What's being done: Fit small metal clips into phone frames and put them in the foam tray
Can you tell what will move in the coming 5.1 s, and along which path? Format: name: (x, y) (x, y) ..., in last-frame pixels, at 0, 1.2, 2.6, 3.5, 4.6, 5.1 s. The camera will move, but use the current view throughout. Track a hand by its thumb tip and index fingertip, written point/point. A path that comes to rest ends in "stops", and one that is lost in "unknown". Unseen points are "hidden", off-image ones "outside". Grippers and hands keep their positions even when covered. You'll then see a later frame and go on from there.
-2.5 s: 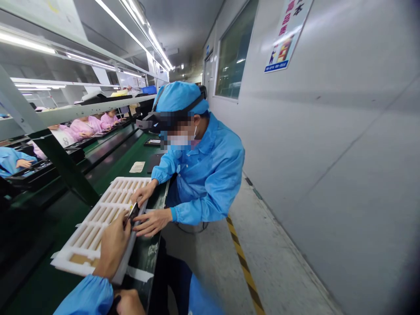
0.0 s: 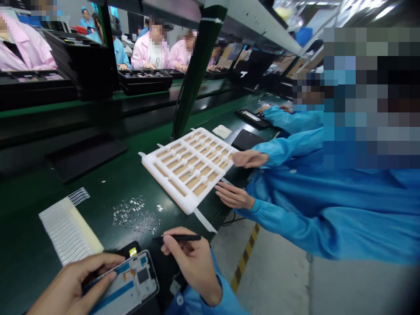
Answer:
phone frame with blue strips and yellow tab: (123, 285) (125, 284) (113, 301) (113, 299) (116, 296) (118, 295)
black tweezers: (178, 238) (172, 234) (147, 258) (147, 258) (152, 275) (146, 299)
left hand: (118, 271)/(123, 260) (122, 269)/(126, 259) (123, 269)/(133, 255) (123, 266)/(132, 261) (123, 265)/(129, 264) (119, 265)/(125, 249)
right hand: (164, 235)/(162, 238) (162, 232)/(158, 233) (134, 262)/(129, 267) (135, 259)/(129, 261) (134, 278)/(126, 271) (138, 290)/(125, 280)

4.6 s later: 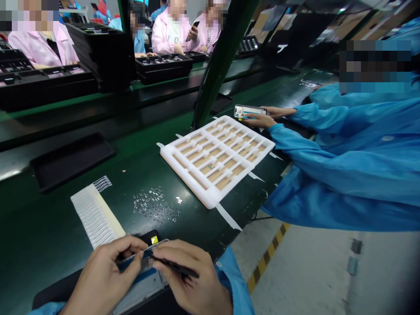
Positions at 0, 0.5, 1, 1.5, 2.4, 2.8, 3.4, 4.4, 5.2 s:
phone frame with blue strips and yellow tab: (139, 280) (140, 279) (139, 279) (145, 278) (134, 282) (140, 279) (135, 281) outside outside
black tweezers: (173, 265) (168, 287) (167, 286) (208, 259) (163, 266) (173, 272) (163, 252) (168, 274) (181, 259)
left hand: (143, 251)/(148, 250) (139, 251)/(144, 236) (141, 251)/(147, 246) (141, 250)/(147, 244) (140, 254)/(149, 249) (139, 252)/(147, 250) (138, 255)/(149, 249) (133, 287)/(127, 279) (113, 266)/(92, 288)
right hand: (155, 265)/(148, 258) (160, 278)/(146, 266) (158, 275)/(148, 266) (190, 253)/(178, 249) (156, 267)/(152, 278) (172, 249)/(161, 251) (155, 250)/(145, 253) (148, 281)/(143, 286) (158, 275)/(166, 285)

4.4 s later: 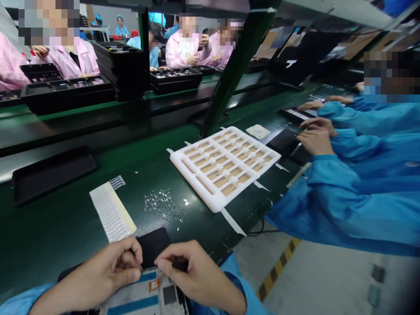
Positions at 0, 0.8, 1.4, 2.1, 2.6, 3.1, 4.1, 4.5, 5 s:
phone frame with blue strips and yellow tab: (140, 296) (152, 298) (149, 302) (151, 298) (153, 294) stops
black tweezers: (177, 264) (189, 254) (192, 301) (198, 299) (189, 263) (179, 266) (178, 267) (186, 292) (184, 287)
left hand: (147, 271)/(140, 267) (127, 254)/(108, 272) (148, 283)/(150, 282) (154, 276)/(156, 285) (157, 272)/(157, 279) stops
right hand: (160, 268)/(154, 272) (168, 265)/(175, 275) (168, 278)/(160, 278) (172, 277)/(166, 273) (196, 252)/(174, 257) (170, 262)/(162, 268) (170, 267)/(162, 271) (170, 292)/(162, 275) (167, 288)/(158, 276)

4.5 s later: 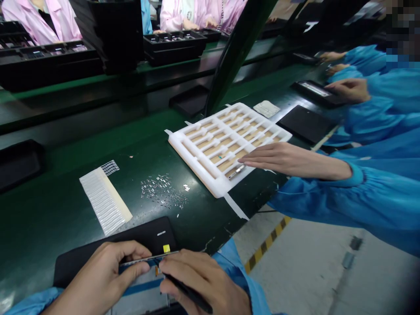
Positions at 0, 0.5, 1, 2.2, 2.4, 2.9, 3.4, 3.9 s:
black tweezers: (185, 290) (183, 281) (189, 279) (179, 266) (176, 262) (182, 291) (190, 234) (161, 253)
left hand: (154, 261)/(154, 265) (154, 261)/(156, 265) (153, 258)/(154, 258) (154, 259)/(157, 261) (154, 259)/(157, 260) (154, 258)/(157, 259) (152, 256)/(151, 249) (150, 262)/(150, 244)
right hand: (167, 291)/(158, 270) (164, 285)/(155, 269) (170, 291)/(157, 273) (164, 273)/(158, 260) (161, 272)/(156, 262) (158, 288)/(154, 274) (178, 231)/(170, 243) (157, 262)/(160, 267)

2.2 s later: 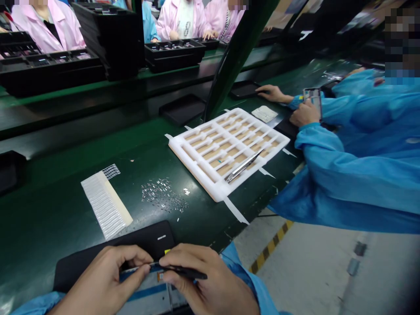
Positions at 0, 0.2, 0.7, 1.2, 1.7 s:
black tweezers: (180, 270) (176, 267) (182, 296) (190, 238) (162, 258)
left hand: (155, 264)/(157, 266) (155, 264)/(158, 265) (154, 262)/(157, 263) (153, 261)/(152, 254) (150, 267)/(151, 249)
right hand: (165, 277)/(159, 264) (162, 276)/(157, 266) (158, 293)/(155, 279) (179, 235)/(171, 247) (158, 266)/(161, 272)

